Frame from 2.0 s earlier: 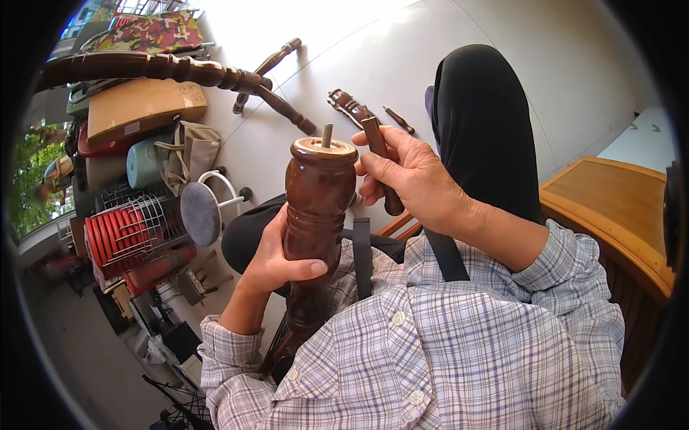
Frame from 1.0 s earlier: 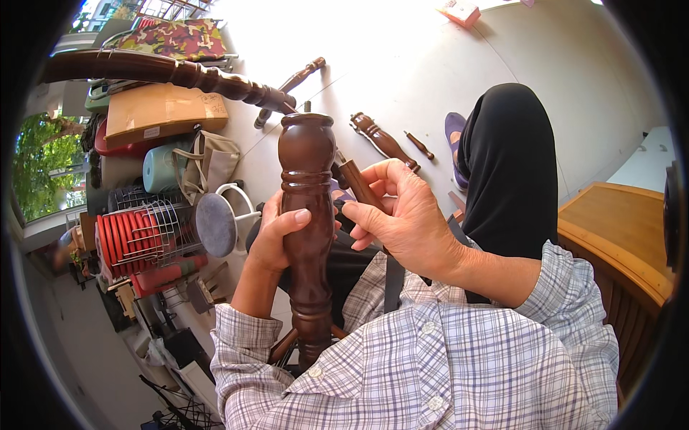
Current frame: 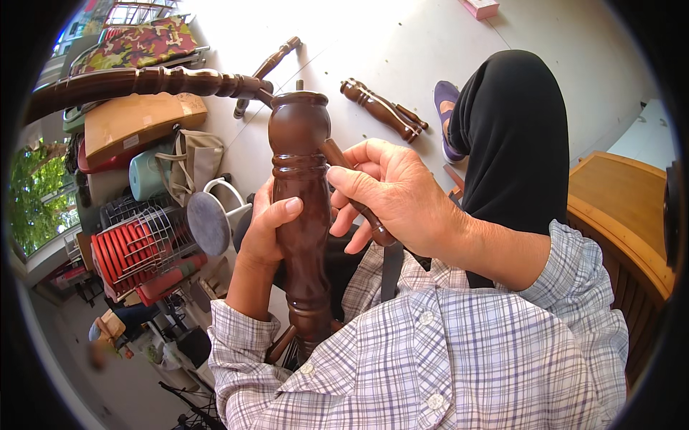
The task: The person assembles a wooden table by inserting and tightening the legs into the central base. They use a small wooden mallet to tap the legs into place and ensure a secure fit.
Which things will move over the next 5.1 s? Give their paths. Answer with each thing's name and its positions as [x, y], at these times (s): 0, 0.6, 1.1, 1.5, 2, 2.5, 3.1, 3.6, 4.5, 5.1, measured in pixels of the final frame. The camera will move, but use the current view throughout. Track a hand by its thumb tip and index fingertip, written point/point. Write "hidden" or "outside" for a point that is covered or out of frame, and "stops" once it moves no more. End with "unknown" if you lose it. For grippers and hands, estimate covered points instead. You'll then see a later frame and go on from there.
thick turned dark wooden post: [304, 220] [314, 223] [313, 222] [314, 221] [314, 226] [317, 228] [320, 225] [323, 223] stops
small dark wooden peg with knob end: [356, 190] [372, 179] [367, 180] [370, 183] [373, 170] [384, 160] [392, 169] [394, 166] stops
left hand: [297, 200]/[316, 168] [311, 194]/[329, 173] [312, 194]/[328, 171] [311, 195]/[325, 170] [315, 195]/[327, 174] [322, 191]/[333, 172] [323, 190]/[338, 173] [325, 188]/[339, 171] [328, 186]/[340, 172] [331, 187]/[341, 171]
right hand: [333, 172]/[335, 176] [358, 167]/[354, 161] [349, 167]/[349, 160] [351, 155]/[346, 162] [362, 140]/[353, 156] [379, 136]/[357, 149] [362, 146]/[381, 161] [373, 128]/[373, 157] [364, 154]/[382, 144] [367, 153]/[383, 154]

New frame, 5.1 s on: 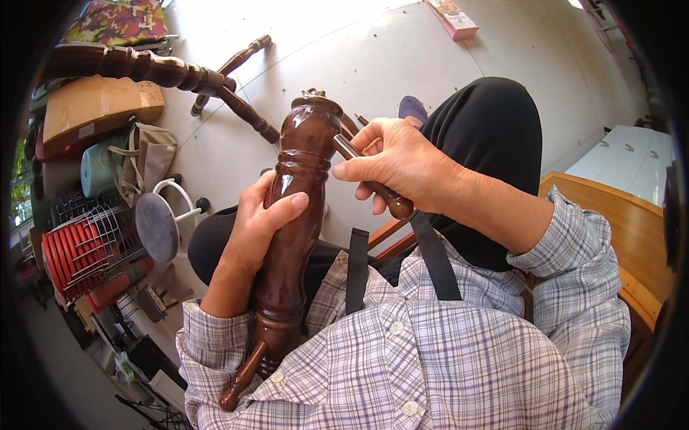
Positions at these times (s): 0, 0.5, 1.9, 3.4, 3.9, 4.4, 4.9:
right hand: [340, 162]/[354, 164] [346, 139]/[344, 163] [366, 144]/[358, 163] [355, 173]/[375, 159] [352, 171]/[365, 178] [368, 140]/[350, 171] [374, 145]/[333, 162]

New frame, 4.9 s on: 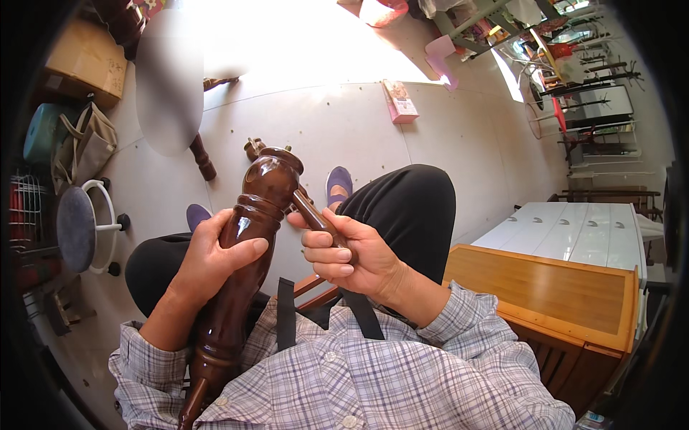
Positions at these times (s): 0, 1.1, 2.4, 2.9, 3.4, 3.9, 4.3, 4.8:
right hand: [328, 208]/[291, 215] [311, 228]/[307, 230] [331, 217]/[307, 228] [309, 236]/[317, 232] [323, 222]/[319, 223] [334, 215]/[300, 230] [312, 234]/[313, 214] [310, 231]/[313, 220]

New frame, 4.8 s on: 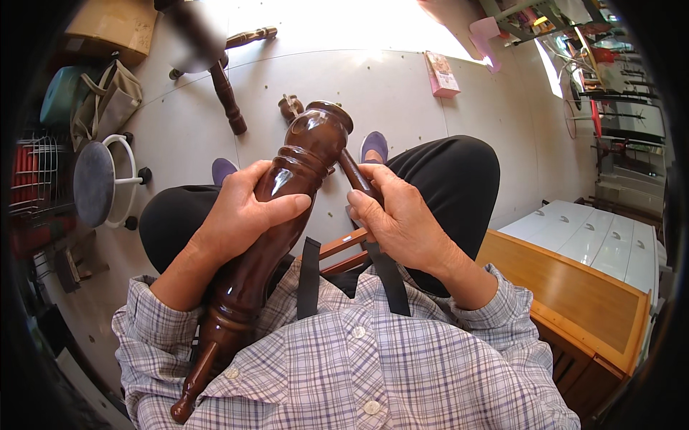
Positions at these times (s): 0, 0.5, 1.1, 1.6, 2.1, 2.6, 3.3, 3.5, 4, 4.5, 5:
right hand: [352, 188]/[354, 178] [364, 162]/[326, 187] [368, 171]/[329, 182] [363, 173]/[332, 181] [339, 189]/[348, 173] [347, 192]/[357, 173] [345, 193]/[360, 161] [340, 189]/[348, 167] [347, 186]/[354, 168] [358, 161]/[325, 181] [362, 172]/[331, 192]

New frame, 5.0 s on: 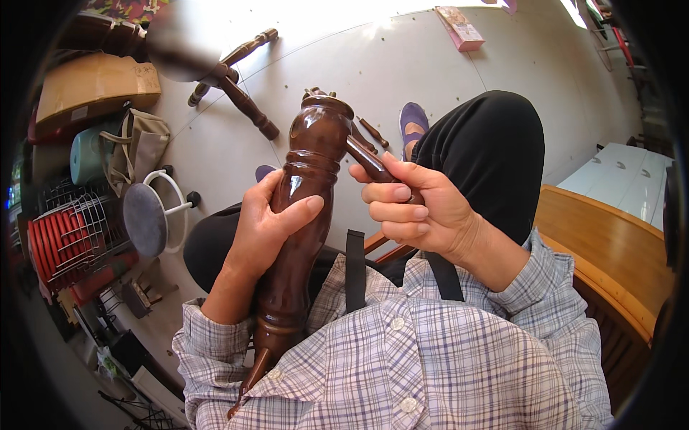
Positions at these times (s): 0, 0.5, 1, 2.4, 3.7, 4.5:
left hand: [321, 199]/[319, 180] [327, 199]/[323, 181] [327, 201]/[322, 181] [295, 176]/[318, 188] [301, 173]/[320, 182] [298, 171]/[320, 180]
right hand: [380, 159]/[355, 186] [371, 186]/[375, 171] [367, 176]/[376, 169] [375, 159]/[356, 173] [357, 163]/[371, 178] [363, 152]/[370, 173]

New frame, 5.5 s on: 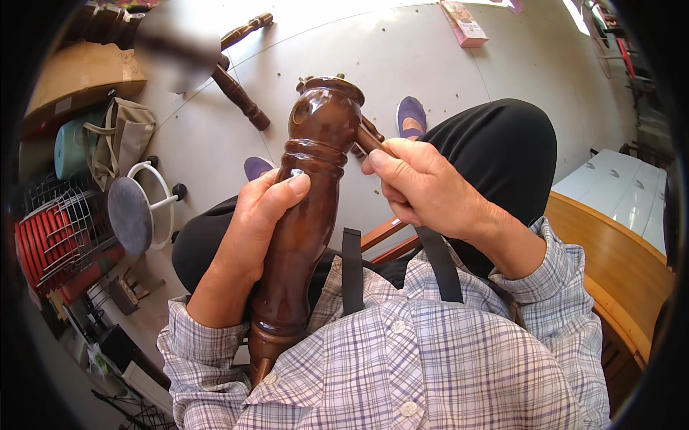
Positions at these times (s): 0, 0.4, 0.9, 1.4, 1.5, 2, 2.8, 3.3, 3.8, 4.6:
thick turned dark wooden post: [299, 224] [296, 224] [295, 222] [298, 221] [297, 222] [302, 222] [294, 217] [293, 218] [299, 234] [319, 255]
small dark wooden peg with knob end: [388, 164] [387, 172] [382, 166] [388, 169] [386, 169] [387, 167] [372, 155] [367, 158] [387, 176] [386, 204]
left hand: [298, 171]/[320, 180] [296, 174]/[318, 182] [296, 174]/[316, 179] [298, 173]/[314, 177] [296, 174]/[313, 178] [303, 174]/[319, 182] [295, 176]/[311, 177] [292, 172]/[309, 176] [307, 175]/[321, 182] [307, 192]/[329, 199]
right hand: [374, 156]/[372, 179] [374, 146]/[364, 166] [362, 145]/[365, 178] [368, 138]/[362, 168] [368, 138]/[361, 168] [370, 175]/[387, 162] [345, 139]/[369, 176] [343, 138]/[355, 172] [355, 78]/[337, 111] [354, 136]/[339, 133]

